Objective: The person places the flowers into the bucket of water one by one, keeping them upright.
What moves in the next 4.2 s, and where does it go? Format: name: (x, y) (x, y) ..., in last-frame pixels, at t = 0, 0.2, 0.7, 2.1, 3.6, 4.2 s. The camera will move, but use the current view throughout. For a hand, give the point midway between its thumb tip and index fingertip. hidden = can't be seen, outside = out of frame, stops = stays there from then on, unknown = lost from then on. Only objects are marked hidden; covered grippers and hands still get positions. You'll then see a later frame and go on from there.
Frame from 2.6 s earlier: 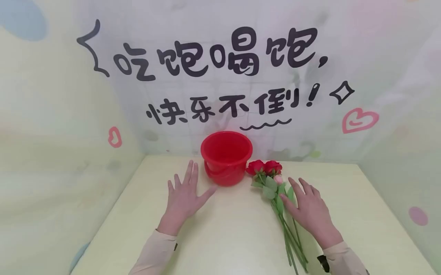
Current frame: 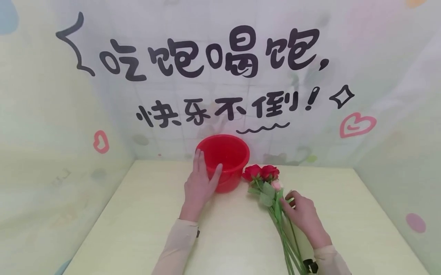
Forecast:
right hand: (276, 201) (276, 203) (272, 209) (271, 195) (270, 191) (275, 187)

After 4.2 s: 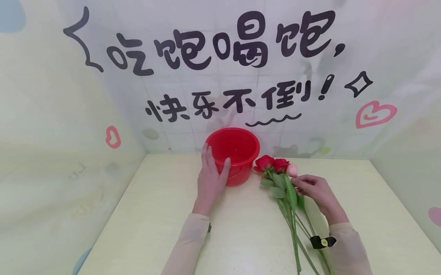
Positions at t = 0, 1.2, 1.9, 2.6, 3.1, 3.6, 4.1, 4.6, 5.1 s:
pink tulip: (292, 200) (296, 182) (295, 166) (297, 154) (304, 143) (304, 139) (299, 136) (289, 139) (284, 141)
right hand: (286, 181) (298, 164) (303, 147) (310, 135) (322, 129) (325, 128) (319, 127) (307, 130) (301, 131)

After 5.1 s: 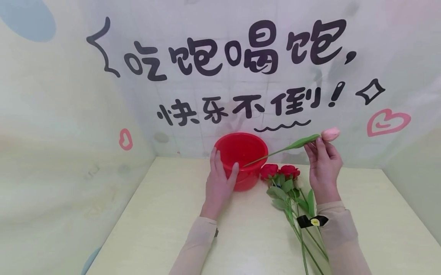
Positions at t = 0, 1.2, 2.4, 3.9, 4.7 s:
pink tulip: (293, 146) (275, 151) (266, 154) (259, 156) (259, 155)
right hand: (310, 137) (290, 141) (278, 145) (267, 150) (280, 153)

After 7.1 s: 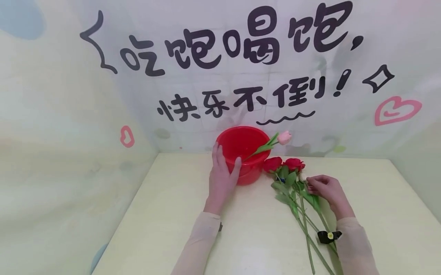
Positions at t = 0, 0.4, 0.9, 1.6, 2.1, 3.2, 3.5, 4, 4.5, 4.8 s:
white tulip: (316, 206) (319, 206) (319, 207) (320, 208) (324, 210) (335, 205) (332, 203) (335, 193) (343, 186) (342, 181)
right hand: (300, 179) (302, 183) (302, 185) (302, 189) (305, 188) (321, 178) (320, 174) (328, 164) (340, 159) (344, 155)

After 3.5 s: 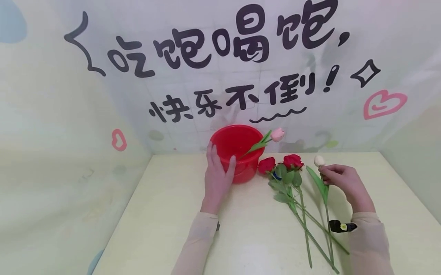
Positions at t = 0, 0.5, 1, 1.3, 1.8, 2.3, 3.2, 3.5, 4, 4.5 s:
white tulip: (325, 197) (326, 188) (332, 180) (332, 175) (338, 165) (331, 158) (320, 147) (312, 147) (303, 146) (291, 149)
right hand: (313, 169) (320, 159) (331, 153) (335, 150) (354, 142) (351, 141) (345, 140) (340, 141) (327, 142) (311, 144)

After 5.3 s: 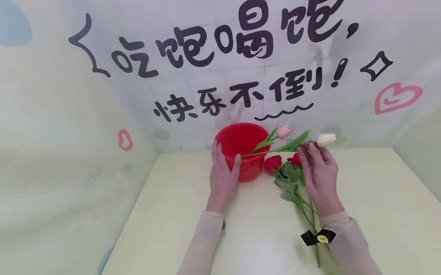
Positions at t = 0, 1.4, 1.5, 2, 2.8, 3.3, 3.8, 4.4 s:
white tulip: (286, 148) (267, 147) (267, 147) (263, 147) stops
right hand: (304, 142) (280, 138) (279, 137) (274, 138) (270, 142) (275, 146) (284, 153) (296, 164)

